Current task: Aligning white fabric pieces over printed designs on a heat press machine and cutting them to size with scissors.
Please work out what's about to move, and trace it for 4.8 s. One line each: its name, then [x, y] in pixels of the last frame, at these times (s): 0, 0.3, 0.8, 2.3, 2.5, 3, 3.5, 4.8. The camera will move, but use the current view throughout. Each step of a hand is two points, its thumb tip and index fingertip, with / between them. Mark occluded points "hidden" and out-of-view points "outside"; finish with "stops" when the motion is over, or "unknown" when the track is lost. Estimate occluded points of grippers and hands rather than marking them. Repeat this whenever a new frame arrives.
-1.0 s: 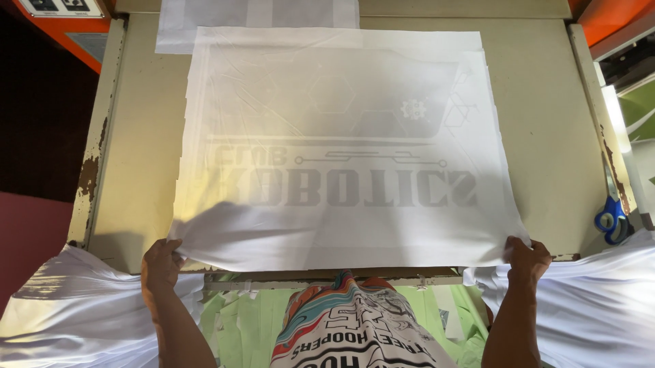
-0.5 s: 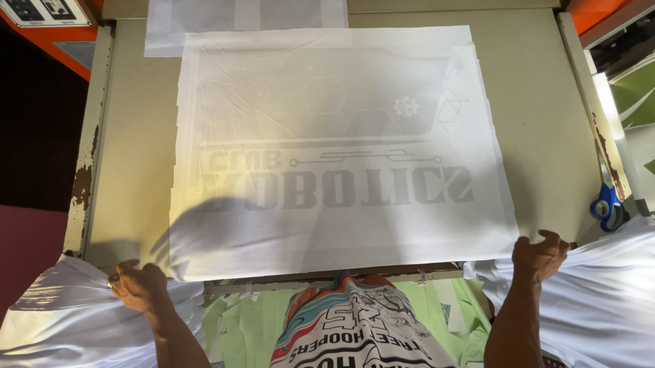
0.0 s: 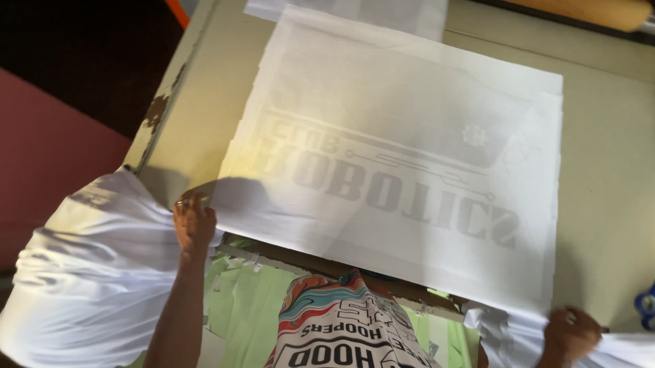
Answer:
white fabric piece: [399, 169] [399, 169] [393, 153] stops
left hand: [203, 209]/[205, 194] [214, 188]/[208, 180] [247, 186]/[246, 170] [203, 163]/[183, 152] stops
right hand: [567, 314]/[564, 302] [548, 276]/[554, 275] [489, 252]/[501, 249] [505, 267]/[522, 265] stops

